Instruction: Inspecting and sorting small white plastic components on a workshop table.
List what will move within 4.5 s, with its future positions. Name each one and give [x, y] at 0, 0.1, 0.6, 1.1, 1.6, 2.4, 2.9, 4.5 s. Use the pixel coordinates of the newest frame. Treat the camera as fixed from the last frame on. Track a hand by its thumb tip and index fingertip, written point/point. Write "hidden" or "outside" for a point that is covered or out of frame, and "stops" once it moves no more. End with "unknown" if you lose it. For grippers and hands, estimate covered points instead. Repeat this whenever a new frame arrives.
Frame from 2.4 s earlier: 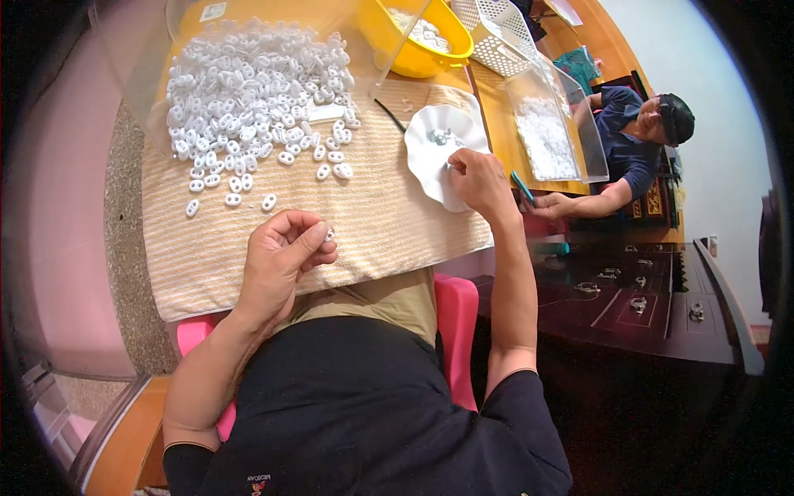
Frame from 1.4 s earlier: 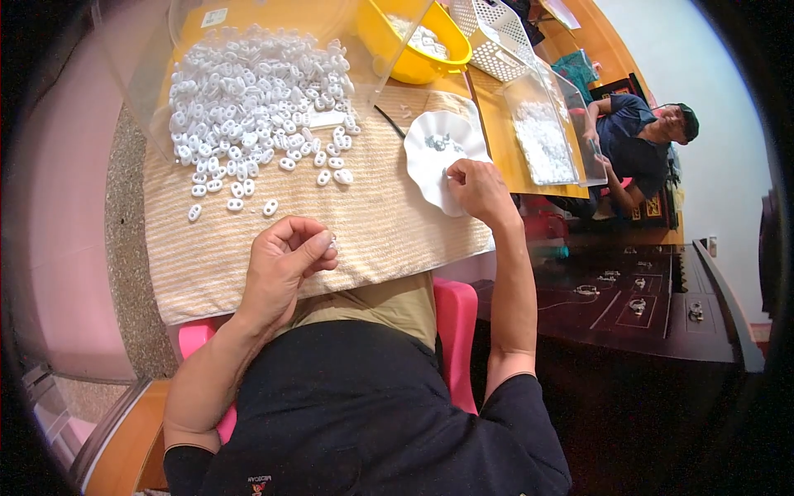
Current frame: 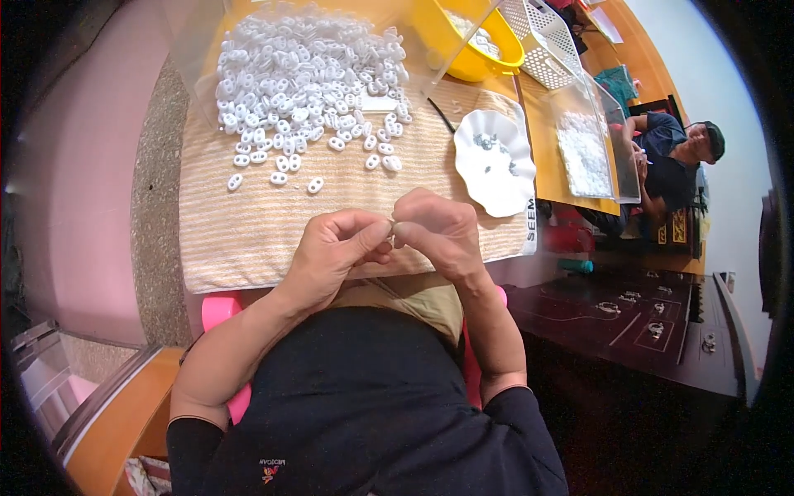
left hand: [381, 226]/[390, 229] [380, 225]/[390, 230] [383, 229]/[387, 232] [380, 227]/[381, 229] [380, 234]/[374, 227] [380, 230]/[377, 224] [382, 231]/[379, 226] [377, 229]/[372, 231]
right hand: [399, 232]/[397, 224] [395, 233]/[395, 226] [393, 227]/[389, 227] [394, 225]/[389, 230] [396, 232]/[388, 233] [394, 226]/[386, 222] [409, 216]/[404, 212] [535, 171]/[538, 167]

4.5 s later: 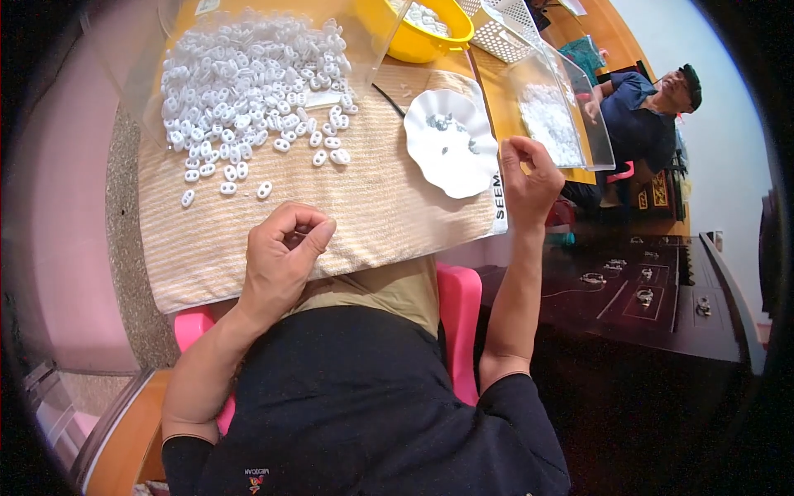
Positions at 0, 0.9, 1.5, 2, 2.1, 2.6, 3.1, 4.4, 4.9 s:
right hand: [498, 148]/[502, 144] [477, 156]/[478, 151] [452, 155]/[450, 151] [452, 160]/[455, 157] [453, 160]/[455, 156] [458, 162]/[457, 159] [484, 151]/[491, 150] [450, 134]/[449, 124] [452, 131]/[451, 125]

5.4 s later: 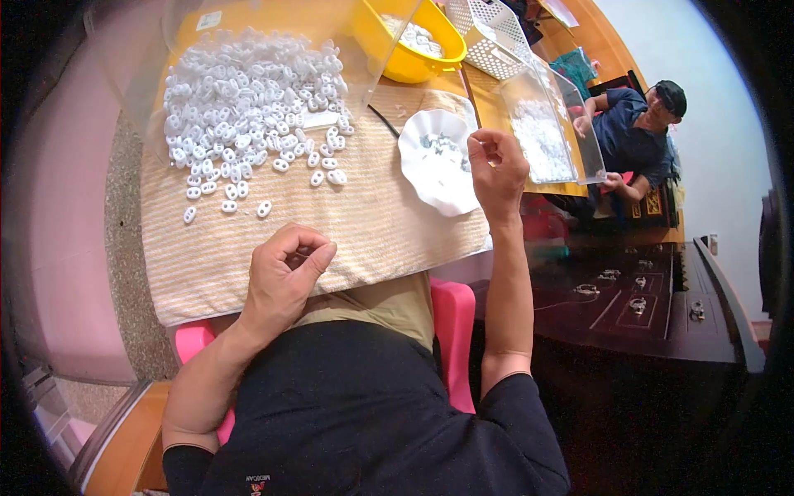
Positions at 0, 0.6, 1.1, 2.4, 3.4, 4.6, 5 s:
right hand: [470, 143]/[475, 139] [448, 153]/[447, 144] [447, 154]/[446, 147] [437, 150]/[433, 143] [449, 158]/[451, 154] [439, 146]/[440, 141] [438, 147]/[437, 142]

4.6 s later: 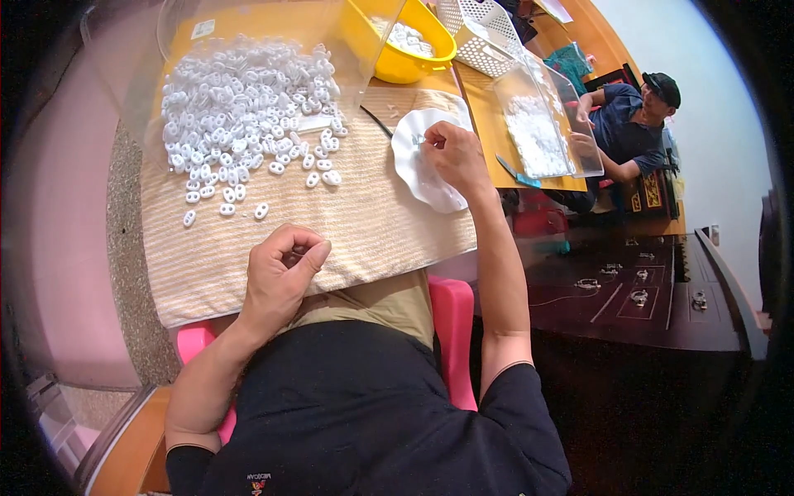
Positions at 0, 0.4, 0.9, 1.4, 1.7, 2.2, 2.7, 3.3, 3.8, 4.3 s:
right hand: [430, 144]/[430, 139] [429, 145]/[428, 139] [445, 153]/[448, 149] [439, 161]/[439, 153] [437, 160]/[439, 153] [469, 145]/[474, 142] [458, 160]/[461, 156] [449, 153]/[446, 145] [445, 156]/[439, 151] [407, 187]/[404, 180]

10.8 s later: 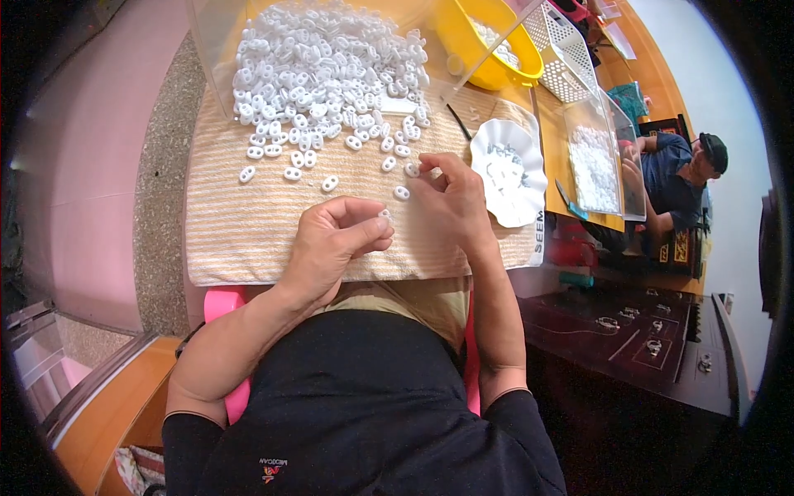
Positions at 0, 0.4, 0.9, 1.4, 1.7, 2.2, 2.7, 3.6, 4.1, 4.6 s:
white oval two-hole plastic housing: [412, 170] [413, 172] hidden hidden hidden [402, 201] [399, 205] [392, 210] stops
right hand: [417, 182]/[424, 168] [414, 178]/[419, 169] [417, 180]/[417, 173] [431, 181]/[420, 168] [420, 184]/[412, 168] [415, 212]/[400, 191] [405, 218]/[391, 195] [399, 221]/[386, 200] stops

